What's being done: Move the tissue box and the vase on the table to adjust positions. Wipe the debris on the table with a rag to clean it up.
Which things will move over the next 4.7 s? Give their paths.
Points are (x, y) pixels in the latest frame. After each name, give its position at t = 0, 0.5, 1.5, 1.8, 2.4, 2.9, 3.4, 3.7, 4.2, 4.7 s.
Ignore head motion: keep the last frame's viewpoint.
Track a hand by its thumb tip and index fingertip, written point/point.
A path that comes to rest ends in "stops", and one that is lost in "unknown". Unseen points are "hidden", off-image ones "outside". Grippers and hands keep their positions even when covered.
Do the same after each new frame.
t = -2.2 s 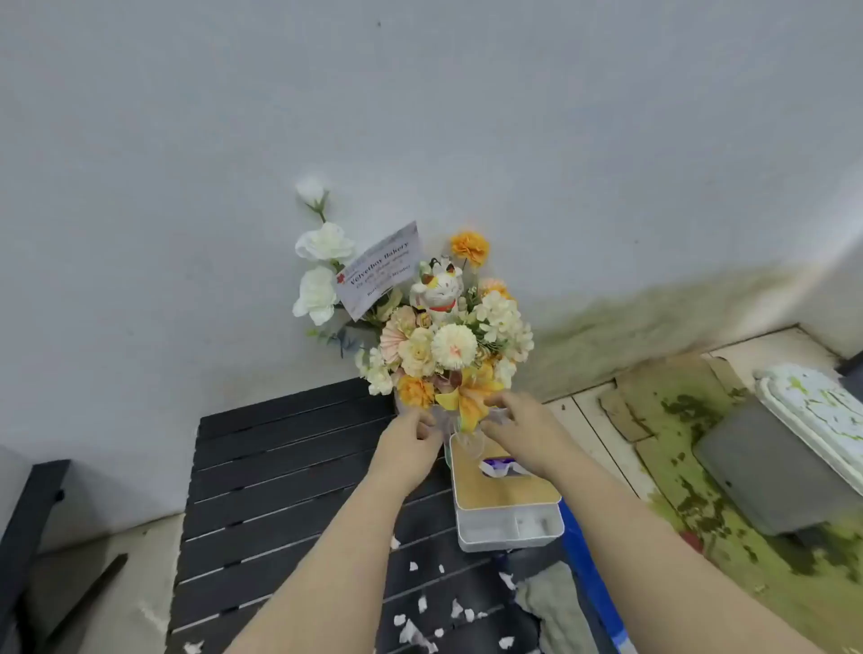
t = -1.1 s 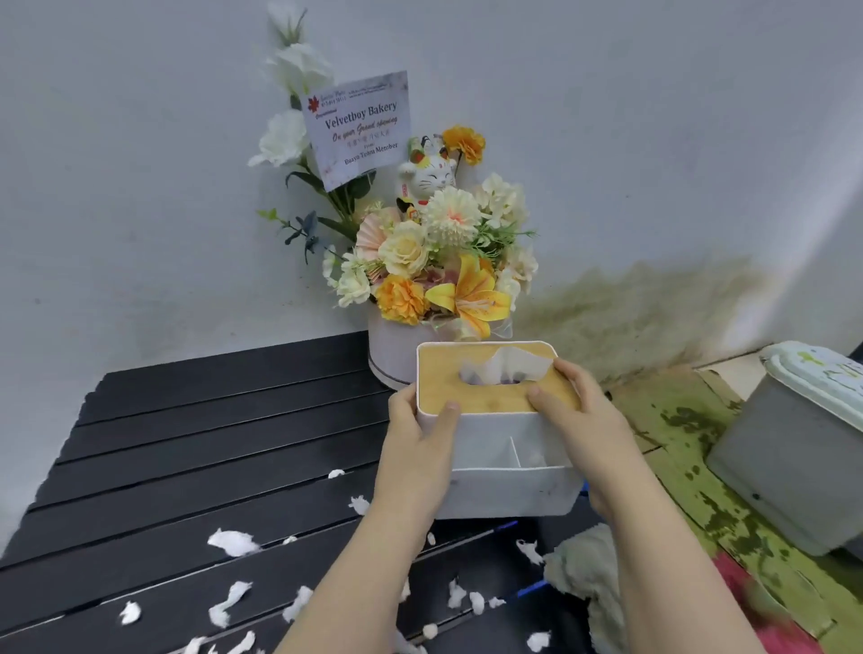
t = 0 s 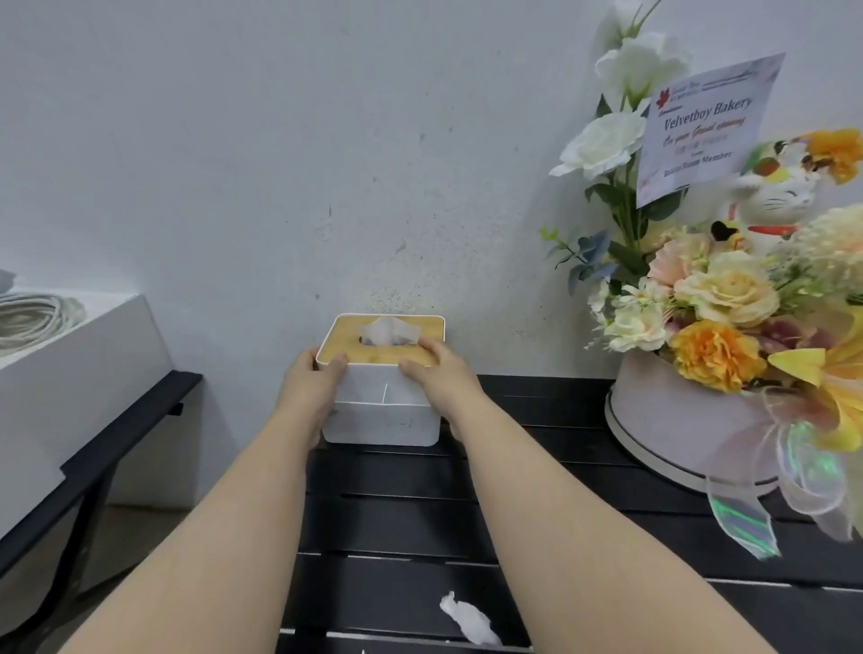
pink vase of flowers: (721, 317) (721, 317) (577, 313) (547, 320) (556, 317) stops
left hand: (342, 352)/(331, 348) (629, 397)/(613, 380) (579, 362)/(521, 340) (540, 369)/(485, 346) outside/(824, 635) outside outside outside outside outside
right hand: (399, 357)/(414, 333) (763, 470)/(745, 485) (623, 397)/(619, 371) (583, 398)/(588, 371) outside outside outside outside outside outside

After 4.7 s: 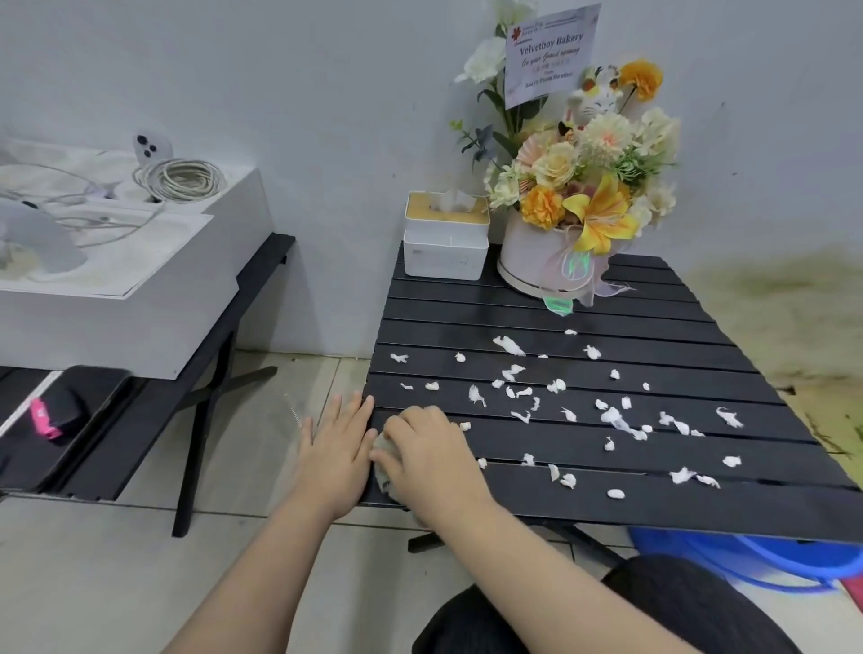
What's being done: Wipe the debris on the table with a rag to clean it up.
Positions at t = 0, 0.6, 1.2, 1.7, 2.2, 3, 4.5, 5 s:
gray-green rag: (391, 465) (479, 424) (440, 430) (420, 393) (405, 379) (447, 353) (439, 399) (430, 347)
white tissue scraps: (560, 411) (597, 409) (576, 414) (572, 405) (571, 408) (582, 406) stops
left hand: (369, 425)/(367, 392) (383, 420)/(384, 387) (382, 418)/(381, 384) (380, 389)/(377, 358) (385, 388)/(377, 360) (379, 376)/(376, 346) (393, 412)/(386, 379) (378, 398)/(371, 366)
right hand: (379, 447)/(393, 448) (482, 406)/(474, 407) (441, 447)/(433, 429) (416, 396)/(411, 380) (406, 409)/(399, 386) (459, 357)/(453, 338) (436, 433)/(432, 418) (435, 376)/(427, 364)

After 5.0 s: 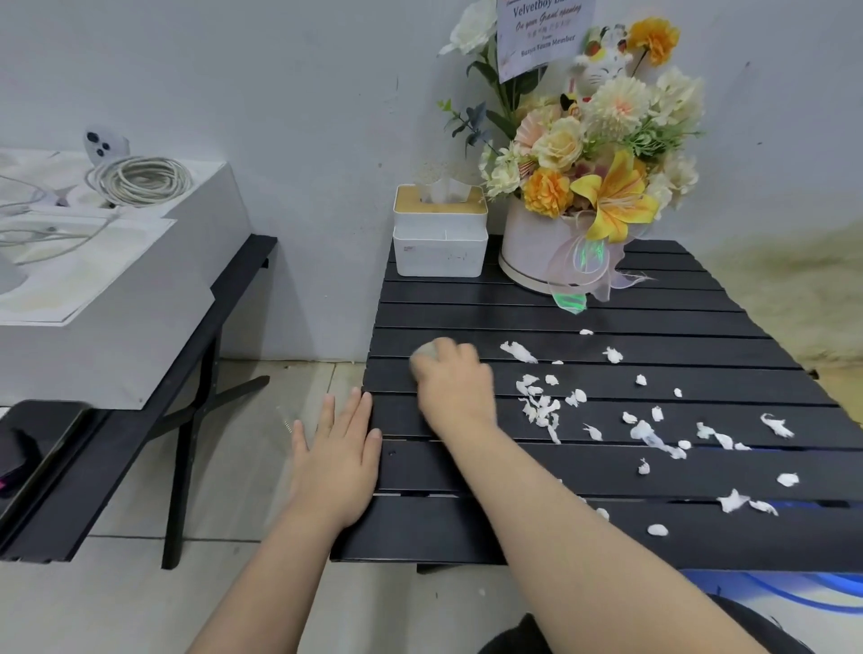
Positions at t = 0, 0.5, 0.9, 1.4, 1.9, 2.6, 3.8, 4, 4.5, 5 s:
gray-green rag: (429, 359) (458, 354) (453, 419) (455, 417) (501, 424) (549, 417) (566, 345) (501, 326) (520, 336) (554, 303)
white tissue scraps: (607, 421) (614, 420) (600, 425) (603, 428) (621, 426) (628, 426) (646, 432) (643, 428) (639, 429) (646, 424)
left hand: (371, 424)/(362, 385) (371, 423)/(363, 383) (369, 446)/(360, 406) (373, 444)/(363, 402) (451, 445)/(443, 400) (436, 422)/(430, 382) (421, 375)/(413, 342) (482, 380)/(470, 349) (484, 386)/(476, 349) (529, 386)/(511, 347)
right hand: (436, 391)/(426, 378) (467, 384)/(452, 364) (409, 466)/(425, 437) (427, 461)/(441, 430) (484, 468)/(495, 443) (537, 457)/(549, 433) (541, 383)/(562, 366) (489, 342)/(505, 317) (496, 370)/(515, 350) (542, 311)/(548, 291)

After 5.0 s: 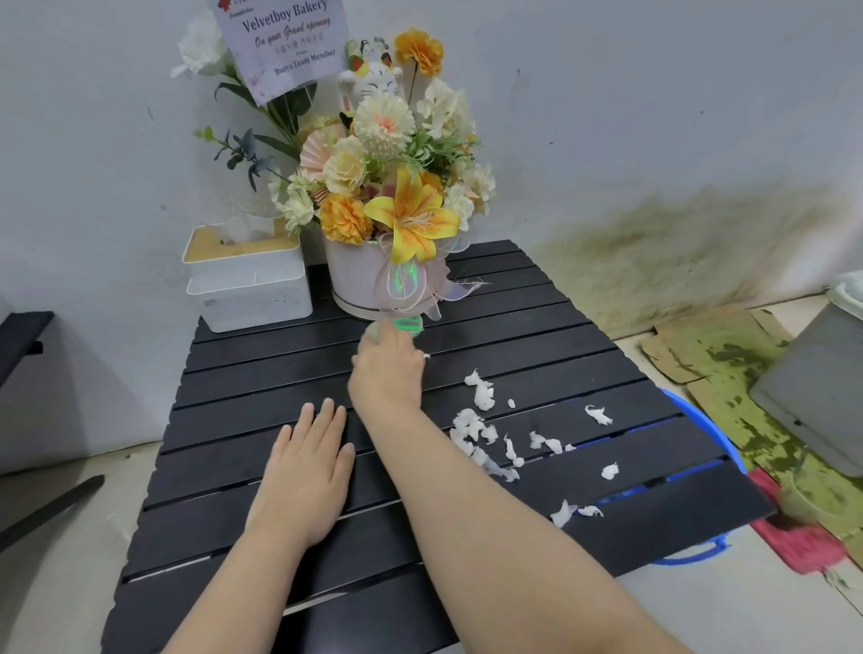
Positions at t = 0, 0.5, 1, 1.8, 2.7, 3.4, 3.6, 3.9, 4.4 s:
gray-green rag: (378, 336) (423, 347) (479, 333) (454, 449) (478, 501) (554, 444) (508, 428) (407, 452) (425, 420)
white tissue scraps: (496, 438) (503, 440) (536, 445) (528, 440) (531, 439) (512, 417) (610, 432) (553, 419) (556, 418)
left hand: (344, 447)/(337, 396) (345, 449)/(339, 397) (346, 439)/(338, 397) (321, 527)/(310, 473) (389, 494)/(370, 449) (391, 495)/(373, 451) (363, 447)/(351, 412) (361, 439)/(351, 402) (361, 437)/(352, 401)
right hand: (365, 348)/(370, 324) (418, 369)/(421, 351) (463, 355)/(469, 335) (472, 514)/(452, 481) (504, 547)/(483, 518) (572, 464)/(550, 449) (522, 445)/(503, 442) (421, 463)/(413, 451) (437, 460)/(421, 435)

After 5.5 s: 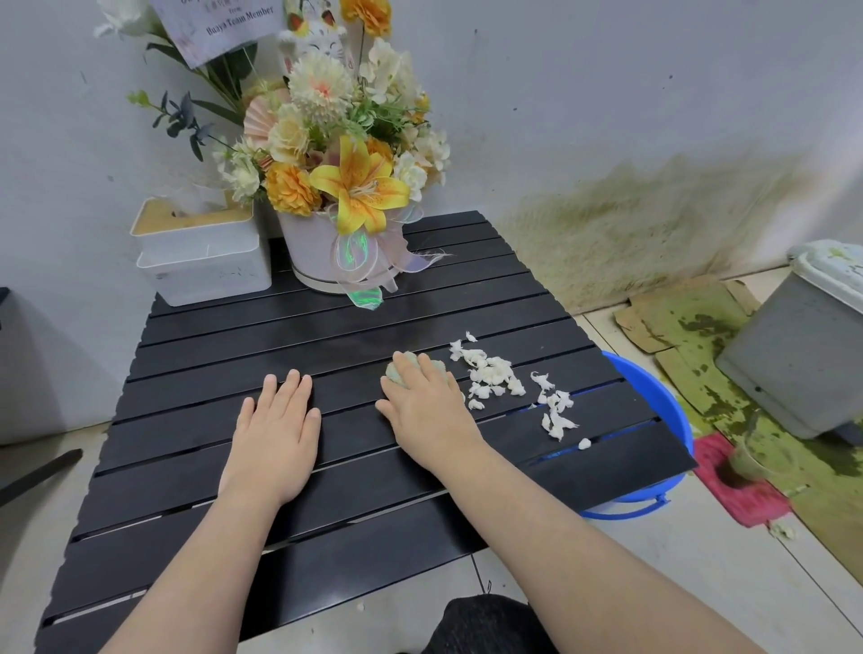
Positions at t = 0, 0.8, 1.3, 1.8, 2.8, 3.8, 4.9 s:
gray-green rag: (409, 371) (442, 354) (425, 401) (472, 436) (476, 407) (461, 349) (447, 329)
white tissue scraps: (506, 380) (527, 379) (534, 378) (547, 385) (548, 372) stops
left hand: (309, 406)/(302, 369) (333, 406)/(321, 368) (358, 413)/(346, 375) (435, 446)/(417, 410) (387, 382)/(380, 346) (368, 365)/(361, 329) (368, 366)/(363, 329)
right hand: (385, 401)/(391, 380) (442, 378)/(442, 364) (421, 426)/(419, 404) (469, 458)/(464, 437) (478, 441)/(467, 418) (444, 357)/(446, 349) (445, 350)/(443, 335)

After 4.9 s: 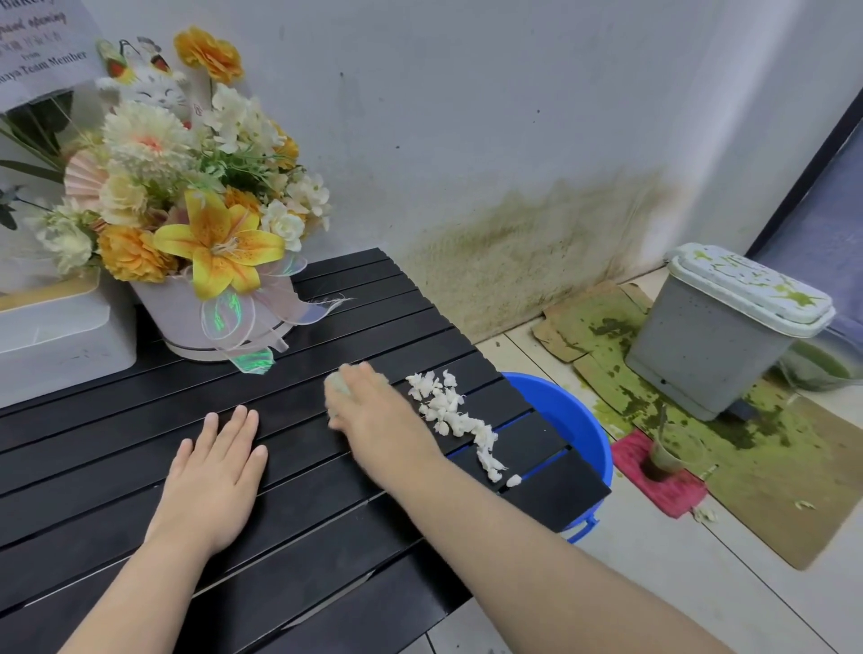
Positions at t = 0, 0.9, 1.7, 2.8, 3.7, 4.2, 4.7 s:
gray-green rag: (343, 387) (406, 470) (475, 427) (486, 419) (363, 398) (405, 404) (419, 403)
white tissue scraps: (452, 415) (463, 420) (469, 401) (468, 399) (453, 395) (485, 385) (499, 379)
left hand: (255, 445)/(247, 401) (343, 530)/(325, 459) (361, 467)/(348, 420) (361, 464)/(350, 418) (285, 440)/(271, 403) (353, 433)/(338, 395) (352, 432)/(337, 392)
right hand: (342, 412)/(340, 394) (412, 523)/(403, 492) (481, 456)/(465, 437) (489, 443)/(476, 416) (363, 416)/(351, 390) (385, 409)/(369, 385) (396, 405)/(381, 379)

